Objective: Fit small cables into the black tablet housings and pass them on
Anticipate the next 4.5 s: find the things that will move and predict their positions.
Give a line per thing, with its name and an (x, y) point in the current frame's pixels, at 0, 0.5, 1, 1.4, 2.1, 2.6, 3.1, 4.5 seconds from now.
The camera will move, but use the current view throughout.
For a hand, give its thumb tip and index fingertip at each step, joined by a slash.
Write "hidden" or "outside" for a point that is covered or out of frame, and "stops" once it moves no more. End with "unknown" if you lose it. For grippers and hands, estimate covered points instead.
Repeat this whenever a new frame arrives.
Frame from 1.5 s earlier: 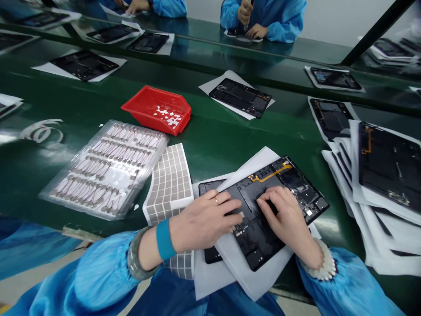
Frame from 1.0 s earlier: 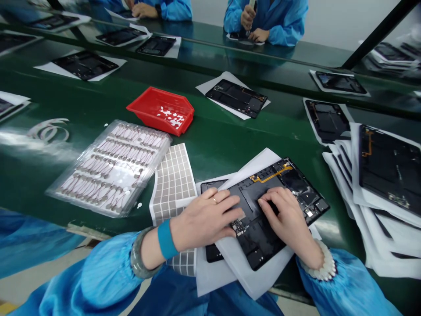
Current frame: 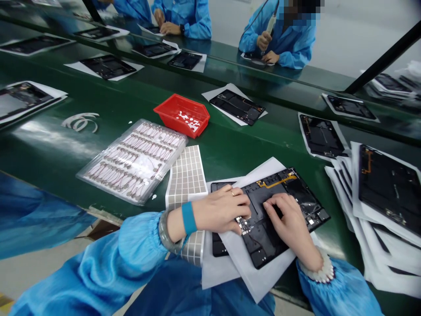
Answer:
black tablet housing on white sheet: (279, 217) (273, 207) (260, 217) (272, 217) (272, 217) (272, 217) (277, 217) (300, 180)
small cable: hidden hidden (136, 158) (135, 181) (157, 179) (217, 212) (314, 223) hidden
left hand: (243, 234)/(243, 217) (164, 189)/(174, 191) (141, 165)/(142, 171) (130, 176)/(141, 180) (106, 166)/(122, 154) (212, 215)/(207, 226) (251, 247)/(254, 236) (242, 243)/(249, 233)
right hand: (265, 203)/(266, 208) (265, 210)/(267, 206) (253, 206)/(255, 200) (122, 186)/(141, 192) (160, 180)/(161, 194) (218, 216)/(217, 211) (312, 222)/(311, 228) (400, 158)/(389, 162)

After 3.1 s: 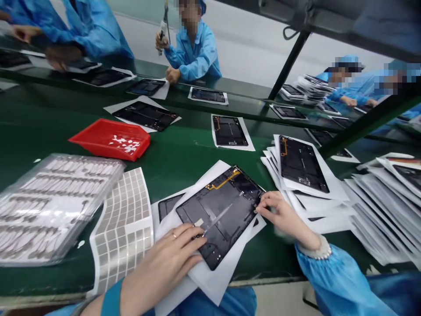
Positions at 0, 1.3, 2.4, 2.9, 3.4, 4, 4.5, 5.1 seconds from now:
black tablet housing on white sheet: (222, 215) (230, 173) (189, 132) stops
black tablet housing on white sheet: (229, 131) (229, 131) (204, 126) (203, 149) (201, 213) (205, 204) stops
right hand: (255, 208)/(257, 214) (285, 143)/(283, 146) (214, 128)/(218, 127) unknown

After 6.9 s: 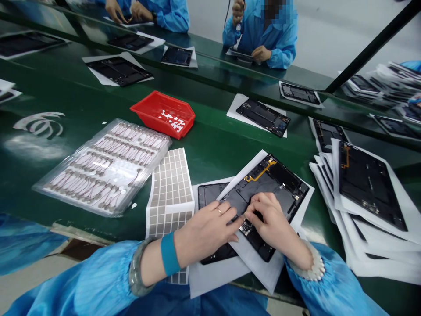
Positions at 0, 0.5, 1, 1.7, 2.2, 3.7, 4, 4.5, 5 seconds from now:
black tablet housing on white sheet: (265, 203) (269, 202) (272, 201) (269, 201) (268, 203) (247, 224) (190, 277) stops
small cable: hidden hidden hidden hidden hidden (134, 168) (116, 158) (101, 160) (99, 173)
left hand: (238, 238)/(242, 217) (241, 227)/(242, 221) (244, 229)/(243, 218) (244, 229)/(243, 218) (244, 228)/(244, 221) (131, 170)/(133, 175) (112, 165)/(119, 169) (103, 161)/(107, 170) (81, 183)/(96, 177)
right hand: (247, 211)/(248, 219) (262, 199)/(259, 199) (258, 200)/(256, 202) (257, 200)/(256, 202) (257, 200)/(255, 202) (241, 207)/(243, 204) (178, 198)/(187, 204) (119, 189)/(137, 197) (103, 176)/(110, 180)

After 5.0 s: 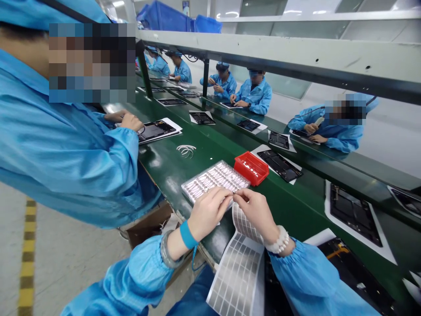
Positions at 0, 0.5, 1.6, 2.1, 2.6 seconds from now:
black tablet housing on white sheet: (345, 276) (345, 276) (345, 276) (372, 300) (359, 295)
small cable: (234, 195) (233, 197) (246, 202) outside (386, 307)
left hand: (230, 198)/(232, 197) (231, 199)/(233, 197) (223, 189)/(225, 193) (289, 303)/(306, 305) (288, 305)/(298, 307)
right hand: (233, 197)/(233, 201) (238, 198)/(237, 204) (250, 206)/(244, 206) (411, 315)/outside outside

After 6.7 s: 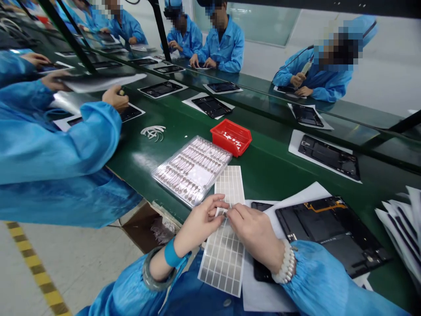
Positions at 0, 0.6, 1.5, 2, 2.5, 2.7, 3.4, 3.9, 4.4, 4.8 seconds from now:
black tablet housing on white sheet: (329, 235) (336, 239) (336, 237) (337, 237) (339, 238) (341, 237) (340, 236) (342, 236) (339, 239) (321, 236)
small grey tape piece: (229, 207) (304, 238) (296, 235) (296, 234) hidden hidden hidden hidden hidden (297, 237)
left hand: (222, 216)/(225, 198) (284, 241)/(289, 241) (287, 237)/(290, 237) (284, 237)/(296, 235) (294, 247)/(296, 239) (293, 249)/(298, 237) (295, 249)/(298, 236) (294, 248)/(298, 235) (294, 259)/(305, 238) (222, 183)/(221, 186)
right hand: (231, 217)/(230, 222) (310, 233)/(312, 243) (303, 233)/(301, 240) (303, 232)/(303, 240) (318, 231)/(312, 232) (318, 231)/(312, 233) (318, 231)/(313, 234) (317, 230)/(312, 234) (317, 233)/(312, 236) (311, 237)/(309, 234)

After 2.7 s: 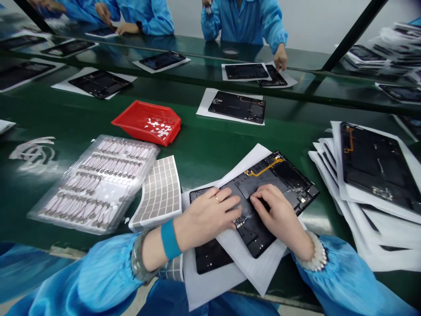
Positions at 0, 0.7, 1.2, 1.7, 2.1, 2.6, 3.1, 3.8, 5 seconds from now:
black tablet housing on white sheet: (268, 200) (267, 199) (267, 200) (264, 204) (260, 200) (249, 215) (219, 236) stops
small cable: hidden hidden hidden hidden hidden (125, 185) (111, 221) (88, 220) (100, 221)
left hand: (235, 225)/(237, 212) (236, 225)/(237, 211) (235, 224)/(237, 210) (236, 235)/(243, 211) (118, 196)/(127, 197) (122, 190)/(125, 195) (95, 213)/(106, 213) (80, 229)/(88, 217) (93, 227)/(102, 230)
right hand: (254, 198)/(252, 201) (254, 199)/(252, 202) (254, 198)/(252, 203) (253, 201)/(253, 204) (255, 203)/(258, 199) (236, 202)/(242, 200) (105, 222)/(126, 236) (67, 227)/(111, 223) (101, 222)/(99, 225)

